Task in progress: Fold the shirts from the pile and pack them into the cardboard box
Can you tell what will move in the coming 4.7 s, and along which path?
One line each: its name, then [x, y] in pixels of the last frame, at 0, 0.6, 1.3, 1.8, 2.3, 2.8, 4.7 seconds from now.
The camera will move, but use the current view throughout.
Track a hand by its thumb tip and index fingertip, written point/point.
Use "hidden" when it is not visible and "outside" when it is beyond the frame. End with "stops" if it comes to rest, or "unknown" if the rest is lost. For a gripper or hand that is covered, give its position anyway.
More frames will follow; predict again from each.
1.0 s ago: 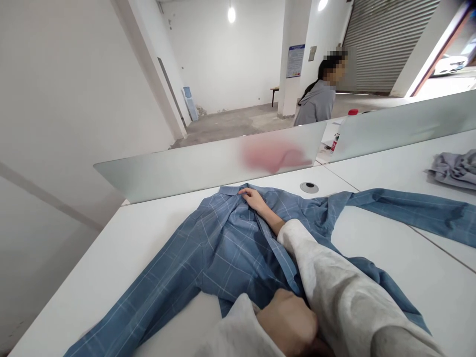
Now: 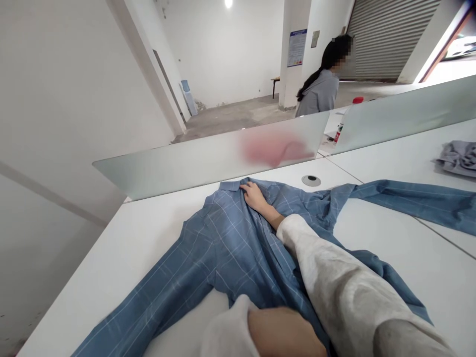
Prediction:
blue checked shirt: [268, 258] [269, 257] [269, 257] [269, 257] [266, 257] [268, 260] [303, 266]
left hand: [318, 345]/[302, 347] [227, 249]/[218, 257] [280, 257]/[281, 250] [279, 245]/[278, 238] [258, 236]/[261, 234] [267, 245]/[266, 230] [291, 239]/[283, 220]
right hand: [248, 191]/[238, 185] [237, 196]/[233, 193] [256, 183]/[250, 176] [242, 195]/[233, 195] [252, 178]/[246, 178] [240, 198]/[239, 182] outside

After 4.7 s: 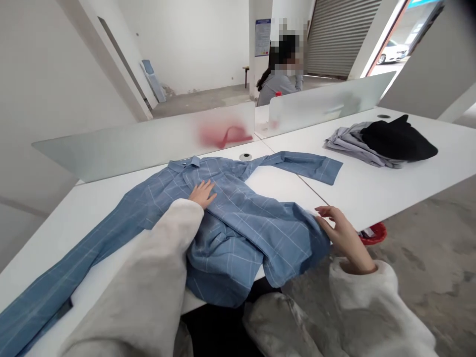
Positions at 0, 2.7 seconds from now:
blue checked shirt: [217, 206] [204, 221]
left hand: [217, 194]/[215, 184] [183, 336]/[200, 332]
right hand: [317, 212]/[313, 206] [181, 187]/[184, 179]

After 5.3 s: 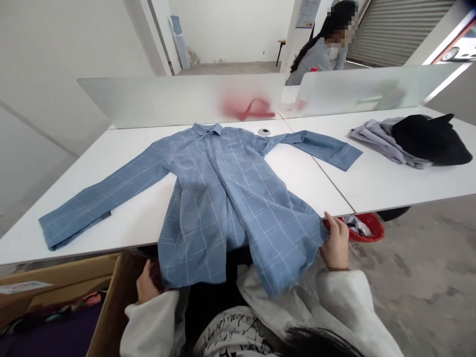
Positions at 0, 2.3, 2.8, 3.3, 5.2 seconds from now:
right hand: [318, 231]/[322, 212] [289, 222]/[286, 197] [310, 220]/[311, 202] [276, 306]/[255, 295] unknown

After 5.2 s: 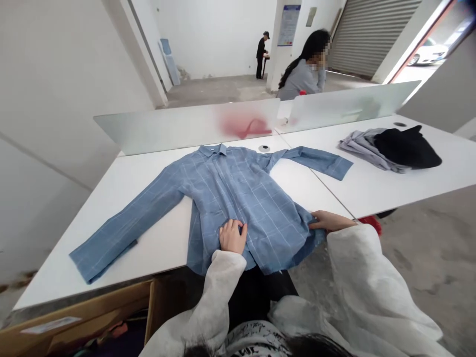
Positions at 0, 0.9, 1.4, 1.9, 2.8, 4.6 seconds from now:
blue checked shirt: [231, 196] [230, 199] [228, 202] [227, 199] [226, 201] [226, 210]
left hand: [245, 225]/[242, 228] [226, 234]/[226, 232] [198, 266]/[197, 272] [193, 280]/[197, 289] [186, 236]/[182, 225] [201, 240]/[197, 221]

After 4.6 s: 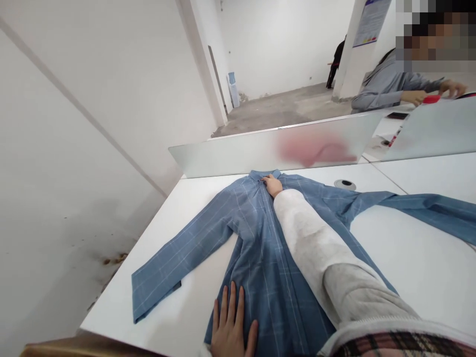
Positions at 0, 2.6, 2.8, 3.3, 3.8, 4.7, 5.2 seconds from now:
blue checked shirt: [275, 248] [295, 278] [295, 278] [292, 258] [286, 257] [278, 250] [273, 244]
left hand: [245, 316]/[242, 289] outside outside/[240, 349] outside/[331, 336] [305, 344]/[307, 314] [301, 342]/[306, 318] [300, 341]/[305, 317]

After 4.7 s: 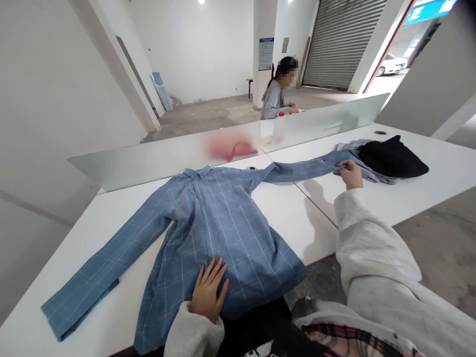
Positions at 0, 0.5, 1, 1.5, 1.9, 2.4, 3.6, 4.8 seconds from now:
left hand: [225, 281]/[228, 264] [224, 280]/[227, 264] [225, 280]/[228, 264] [225, 281]/[228, 265] [225, 283]/[227, 267] [223, 284]/[227, 268] [155, 299]/[163, 283] [169, 225]/[170, 226]
right hand: [343, 175]/[334, 171] [324, 185]/[321, 177] [327, 167]/[325, 162] [291, 182]/[288, 179] [271, 179]/[276, 174] [308, 173]/[311, 169] [229, 311]/[211, 295] [200, 284]/[199, 261]

